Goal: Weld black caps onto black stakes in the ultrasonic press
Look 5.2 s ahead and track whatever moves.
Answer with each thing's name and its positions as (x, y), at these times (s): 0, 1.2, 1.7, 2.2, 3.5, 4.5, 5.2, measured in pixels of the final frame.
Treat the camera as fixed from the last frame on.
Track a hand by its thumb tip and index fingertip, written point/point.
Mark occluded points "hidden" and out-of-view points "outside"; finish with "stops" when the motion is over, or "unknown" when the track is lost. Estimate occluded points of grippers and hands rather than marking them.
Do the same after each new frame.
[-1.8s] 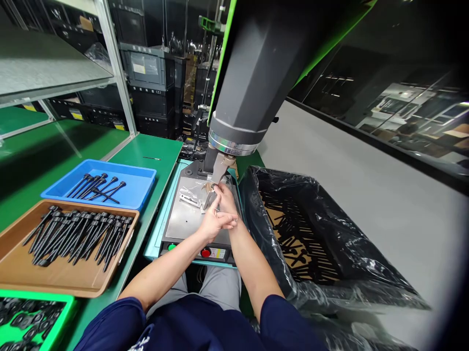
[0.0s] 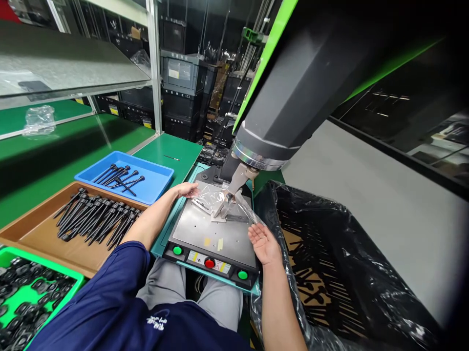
clear plastic film: (220, 200) (224, 202) (231, 188) (226, 197) (223, 201) (229, 204) (229, 204)
left hand: (199, 181)/(200, 187) (187, 175)/(189, 183) (192, 173)/(183, 163) (188, 180)/(183, 171) (187, 185)/(183, 179) (171, 203)/(166, 195) (175, 249)/(172, 233)
right hand: (262, 225)/(259, 225) (265, 214)/(268, 215) (288, 195)/(283, 196) (278, 214)/(270, 212) (264, 214)/(259, 215) (258, 249)/(261, 246) (243, 274)/(251, 266)

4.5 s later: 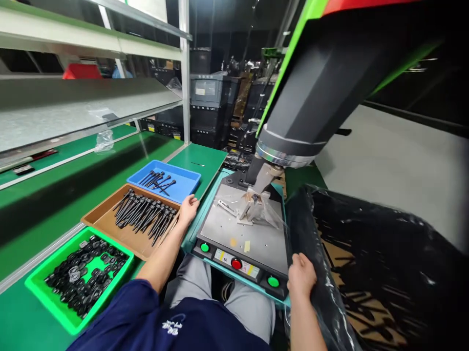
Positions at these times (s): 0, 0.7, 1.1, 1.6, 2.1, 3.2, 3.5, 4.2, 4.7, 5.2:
clear plastic film: (256, 206) (256, 206) (256, 206) (256, 206) (256, 206) (253, 210) (254, 209) (241, 201) (246, 204) (257, 208)
black stake: (251, 205) (251, 205) (251, 205) (251, 205) (251, 205) (251, 205) (251, 205) (250, 207) (260, 223) (258, 243)
left hand: (199, 204)/(195, 197) (203, 247)/(200, 233) (204, 246)/(200, 233) (205, 246)/(200, 233) (203, 233)/(200, 225) (228, 213)/(230, 210) (231, 209)/(228, 200) (236, 203)/(235, 193) (231, 216)/(229, 206) (231, 241)/(228, 240)
right hand: (292, 259)/(295, 257) (275, 284)/(285, 279) (274, 282)/(288, 275) (275, 283)/(288, 276) (283, 281)/(292, 276) (262, 221)/(276, 216) (269, 218)/(278, 212) (257, 196)/(256, 193) (265, 221)/(267, 216) (251, 243)/(259, 239)

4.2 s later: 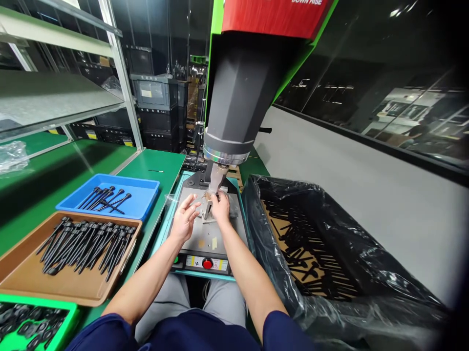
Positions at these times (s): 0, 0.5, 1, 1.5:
clear plastic film: (199, 203) (205, 204) (214, 205) (214, 205)
black stake: (210, 205) (221, 218) (221, 238) (211, 239)
left hand: (195, 205)/(193, 195) (193, 219)/(190, 209) (197, 243)/(195, 244) (210, 246)/(210, 246)
right hand: (214, 193)/(213, 190) (224, 215)/(225, 211) (214, 241)/(221, 234) (206, 242)/(212, 233)

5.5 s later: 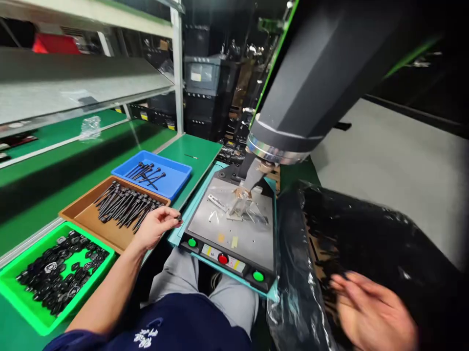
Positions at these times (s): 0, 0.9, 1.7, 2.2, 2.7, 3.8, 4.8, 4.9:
clear plastic film: (243, 203) (243, 203) (243, 203) (243, 203) (243, 203) (226, 198) (221, 197) (220, 198)
black stake: (339, 272) (225, 244) (224, 248) (228, 265) (230, 247) (237, 224) (238, 201) (240, 202)
black cap: (180, 216) (221, 231) (220, 235) hidden hidden hidden hidden hidden
left hand: (180, 221)/(177, 218) (219, 232)/(219, 229) (219, 241)/(223, 234) (231, 252)/(235, 247) unknown
right hand: (325, 280)/(338, 284) (229, 258)/(228, 251) (227, 259)/(226, 255) (235, 247)/(230, 239) (229, 221)/(228, 217) (241, 207)/(242, 202) (246, 191)/(244, 188) (248, 191)/(243, 189)

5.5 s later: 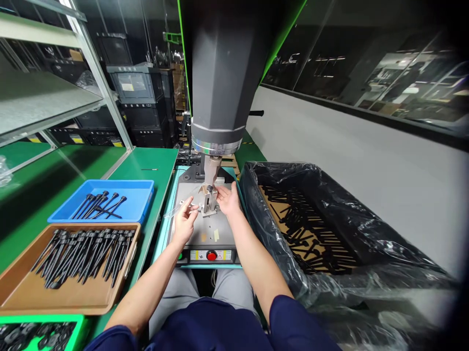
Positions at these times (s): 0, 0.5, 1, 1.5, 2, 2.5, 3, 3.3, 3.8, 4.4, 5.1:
clear plastic film: (195, 206) (206, 202) (206, 199) (207, 197) (211, 200) (211, 200) (211, 200) (211, 200) (211, 200) (207, 198) (191, 202)
left hand: (197, 210)/(193, 198) (196, 214)/(191, 202) (197, 216)/(191, 204) (198, 216)/(192, 203) (187, 233)/(175, 220) (179, 252)/(167, 239) (177, 253)/(169, 239) (173, 249)/(166, 240) (209, 238)/(197, 215) (195, 214)/(187, 201) (197, 208)/(189, 191)
right hand: (230, 183)/(221, 186) (228, 190)/(227, 192) (228, 191)/(225, 194) (226, 192)/(224, 195) (239, 209)/(232, 215) (248, 254)/(257, 244) (245, 254)/(257, 243) (245, 254)/(257, 243) (249, 249)/(255, 242) (206, 214)/(205, 206) (209, 188)/(209, 185)

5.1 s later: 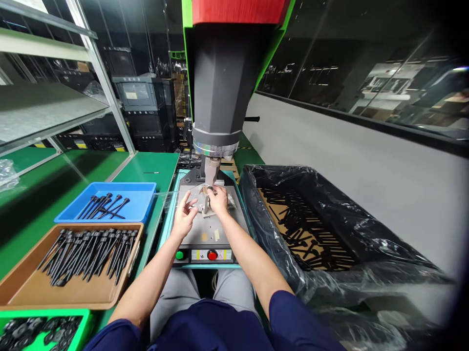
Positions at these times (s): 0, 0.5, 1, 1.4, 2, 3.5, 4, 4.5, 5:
clear plastic film: (192, 202) (196, 204) (213, 201) stops
black stake: (210, 198) (214, 212) (216, 227) (209, 232) (162, 247) hidden hidden hidden hidden
black cap: (213, 190) (217, 205) (215, 225) (208, 230) (165, 235) hidden hidden hidden hidden
black stake: hidden hidden hidden hidden hidden hidden hidden (288, 208) (225, 232)
left hand: (198, 207)/(190, 191) (194, 215)/(189, 201) (194, 237)/(193, 228) (207, 243)/(208, 231) (160, 255)/(160, 256) outside outside (109, 273)/(109, 266) (196, 232)/(193, 228)
right hand: (209, 189)/(209, 187) (216, 208)/(216, 203) (211, 230)/(213, 220) (201, 235)/(205, 226) (190, 244)/(190, 229) unknown

